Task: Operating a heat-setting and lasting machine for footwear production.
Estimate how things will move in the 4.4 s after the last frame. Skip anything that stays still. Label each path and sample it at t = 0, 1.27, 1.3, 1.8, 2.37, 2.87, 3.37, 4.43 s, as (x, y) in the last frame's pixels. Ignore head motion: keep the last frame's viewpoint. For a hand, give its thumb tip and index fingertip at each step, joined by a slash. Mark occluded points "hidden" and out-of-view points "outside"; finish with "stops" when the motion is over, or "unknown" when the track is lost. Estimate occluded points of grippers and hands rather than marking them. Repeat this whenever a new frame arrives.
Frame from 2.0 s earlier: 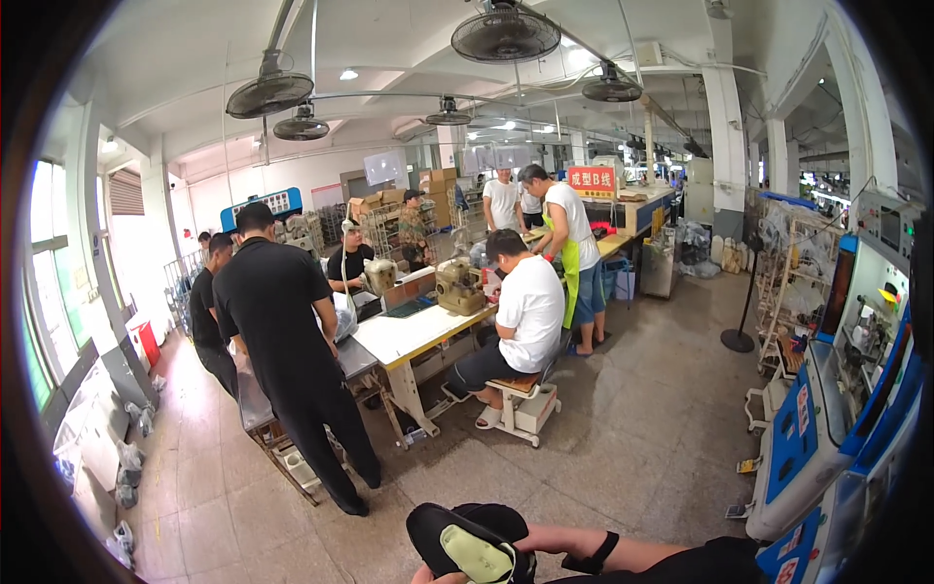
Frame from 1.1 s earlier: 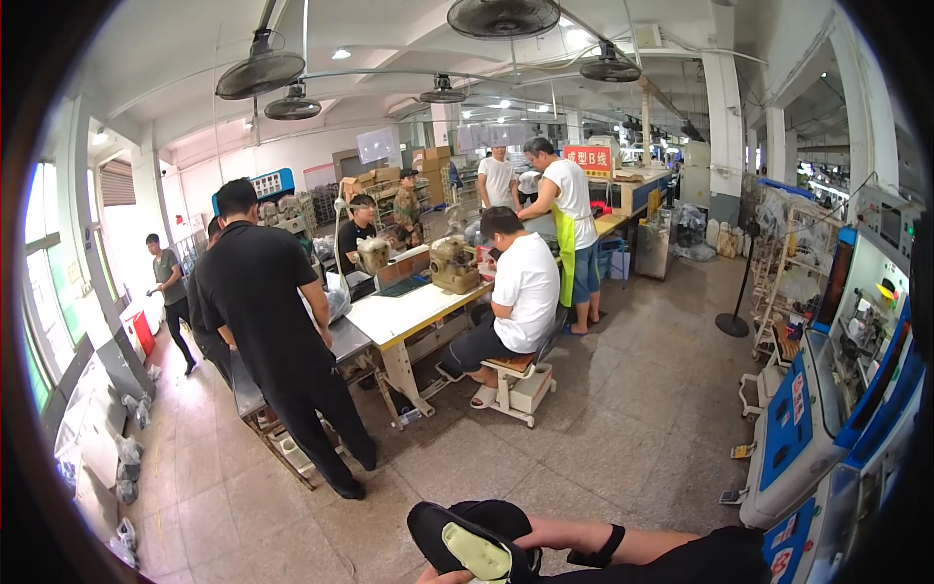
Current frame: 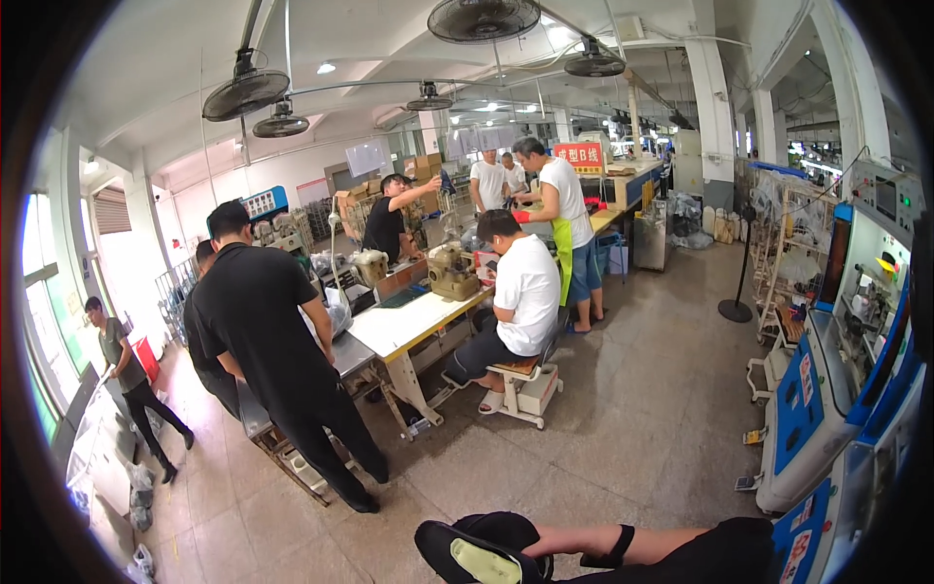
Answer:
stack of navy shoe uppers: (479, 550) (484, 573) (484, 573) (472, 577) (467, 573) (476, 567) (481, 571) (487, 572)
right hand: (512, 556)/(492, 545) (519, 572)/(492, 551) (518, 572)/(492, 551) (508, 575)/(483, 560) (499, 569)/(474, 553) (510, 563)/(484, 545) (514, 569)/(484, 539) (516, 573)/(485, 534)

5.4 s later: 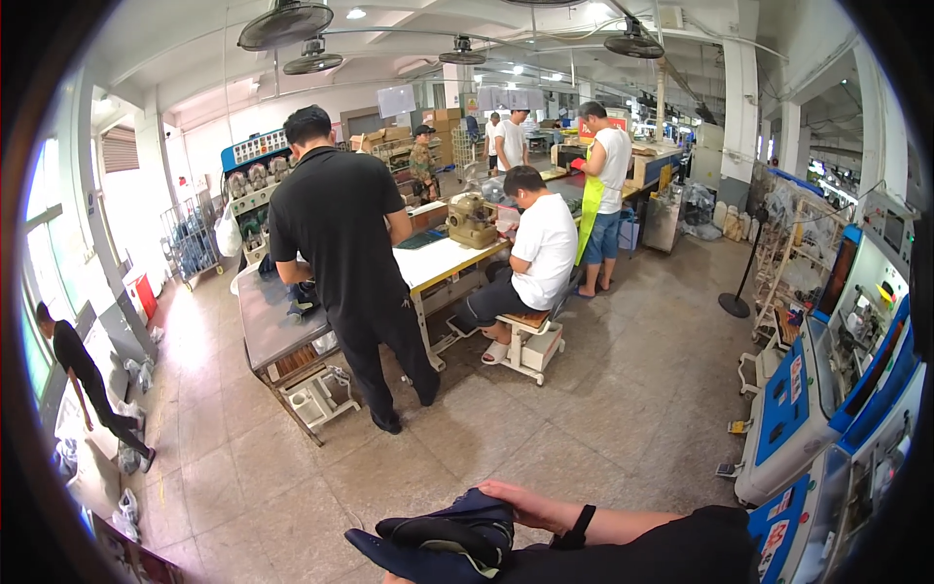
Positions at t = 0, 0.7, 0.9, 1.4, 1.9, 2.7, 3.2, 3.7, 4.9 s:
stack of navy shoe uppers: (445, 540) (343, 520) (298, 495) (220, 462) (164, 451) (110, 405) (116, 409) (142, 386) (241, 286)
left hand: (448, 504)/(449, 485) (347, 481)/(352, 466) (290, 463)/(296, 453) (204, 444)/(213, 444) (160, 460)/(166, 457) (110, 416)/(115, 412) (114, 424)/(119, 421) (136, 395)/(144, 395) (239, 294)/(246, 292)
right hand: (484, 487)/(471, 494) (378, 480)/(373, 488) (332, 458)/(331, 470) (253, 443)/(253, 456) (183, 419)/(184, 440) (161, 390)/(161, 405) (163, 401)/(162, 408) (181, 390)/(179, 395) (257, 355)/(256, 358)

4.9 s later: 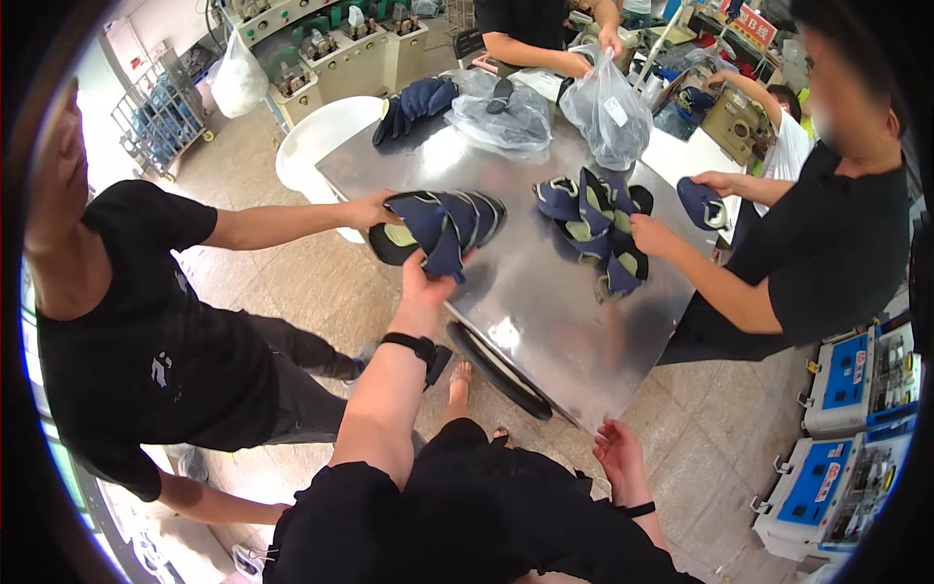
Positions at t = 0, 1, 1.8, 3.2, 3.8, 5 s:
stack of navy shoe uppers: (438, 226) (433, 132) stops
clear plastic bag of shoe uppers: hidden hidden hidden (569, 269) (575, 274) (549, 281)
left hand: (428, 245)/(445, 233) (422, 176)/(426, 185) (444, 349)/(450, 351) (519, 292)/(529, 268) (472, 276)/(468, 285) (517, 374)/(511, 365)
right hand: (617, 422)/(607, 424) (593, 363)/(583, 364) (593, 361)/(584, 363) (586, 266)/(590, 248) (695, 375)/(704, 371) (647, 346)/(662, 332)

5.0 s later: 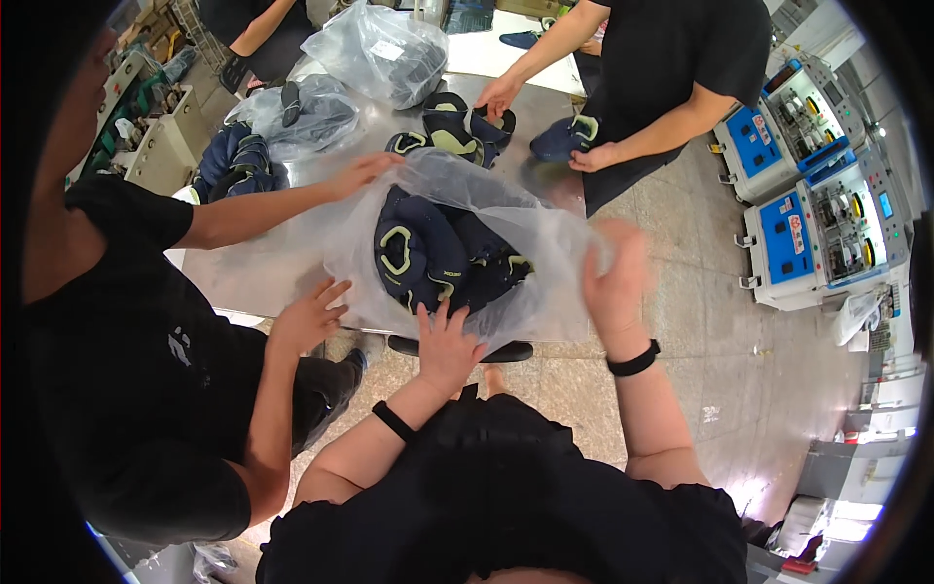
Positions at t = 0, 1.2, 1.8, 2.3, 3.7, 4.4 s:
clear plastic bag of shoe uppers: (450, 251) (520, 316) (619, 321) (782, 354) (865, 289) (864, 282)
left hand: (481, 345)/(469, 342) (411, 266)/(405, 258) (715, 249)/(703, 270) (799, 257)/(801, 271) (834, 272)/(832, 274) (838, 265)/(837, 266)
right hand: (583, 255)/(590, 236) (614, 323)/(627, 316) (676, 385)/(672, 387) (779, 408)/(774, 403) (893, 292)/(893, 293) (888, 270)/(889, 272)

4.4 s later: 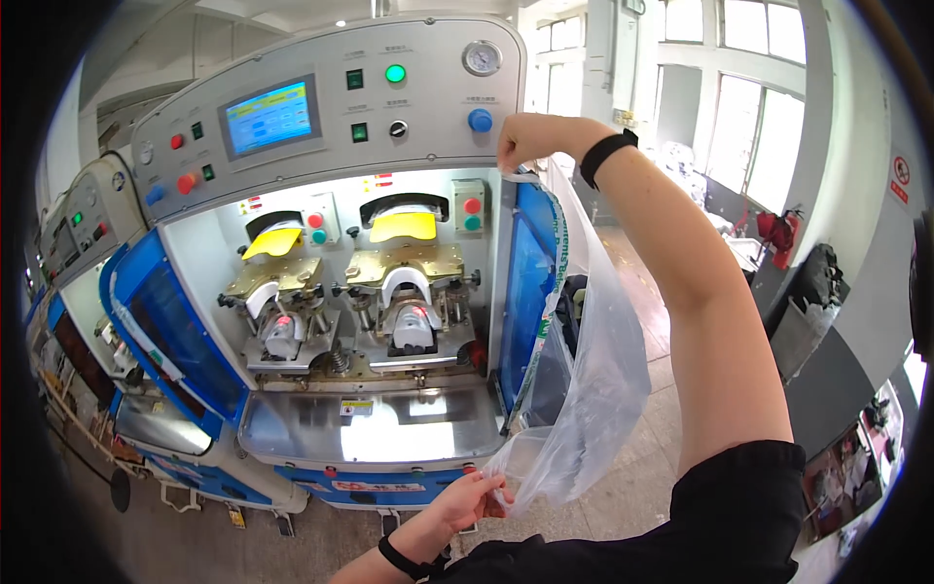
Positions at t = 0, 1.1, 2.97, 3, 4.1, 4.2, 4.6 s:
clear plastic bag of shoe uppers: (578, 372) (569, 343) (573, 411) stops
navy shoe upper with green lining: hidden hidden (451, 483) (442, 479) (401, 211) stops
navy shoe upper with green lining: hidden hidden (401, 493) (395, 490) (306, 484) (306, 480) (297, 419)
navy shoe upper with green lining: hidden hidden (374, 515) (365, 511) (278, 484) (277, 481) (276, 426)
left hand: (499, 477)/(505, 482) (580, 412)/(573, 413) (376, 513)/(376, 499) (366, 509)/(365, 496) (278, 479)/(293, 473) (275, 476)/(291, 468) (270, 405)/(285, 395)
right hand: (509, 169)/(516, 166) (607, 399)/(620, 355) (480, 485)/(464, 467) (469, 484)/(458, 467) (407, 208)/(419, 195) (431, 216)/(440, 208) (437, 254)/(437, 244)

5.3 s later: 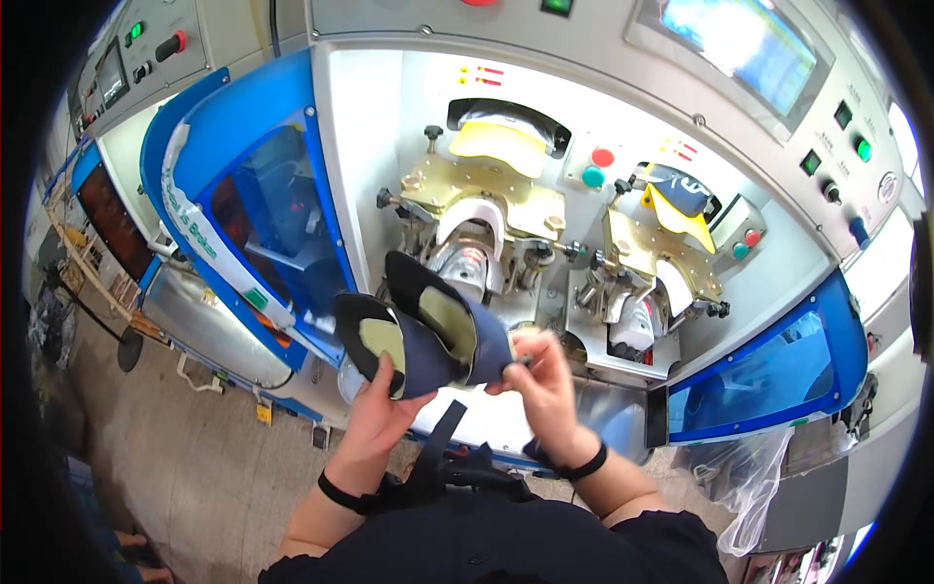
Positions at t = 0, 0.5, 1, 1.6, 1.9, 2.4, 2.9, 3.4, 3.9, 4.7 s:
clear plastic bag of shoe uppers: (734, 477) (734, 477) (734, 477) (734, 477) (734, 477) (734, 477) (734, 477) (734, 477) (734, 477) (767, 420)
navy shoe upper with green lining: (458, 330) (496, 127) (500, 120) stops
navy shoe upper with green lining: (391, 347) (367, 378) (387, 373) (460, 370) (504, 399) (521, 395) stops
navy shoe upper with green lining: hidden hidden hidden hidden hidden hidden (727, 457) (722, 451) (736, 495) (737, 489)
left hand: (383, 358)/(400, 342) (349, 380)/(367, 370) (371, 375)/(385, 362) (446, 366)/(459, 366) (473, 377)/(493, 402) (467, 378)/(457, 369) (708, 502)/(732, 495) (709, 486)/(716, 480) (733, 481)/(752, 477) (732, 475)/(750, 466)
right hand: (502, 368)/(514, 349) (501, 129)/(512, 115) (555, 194)/(565, 191) (458, 417)/(468, 403) (506, 449)/(505, 440) (774, 449)/(771, 445) (704, 481)/(731, 460) (731, 461)/(734, 449) (755, 460)/(754, 452) (764, 440)/(763, 442)

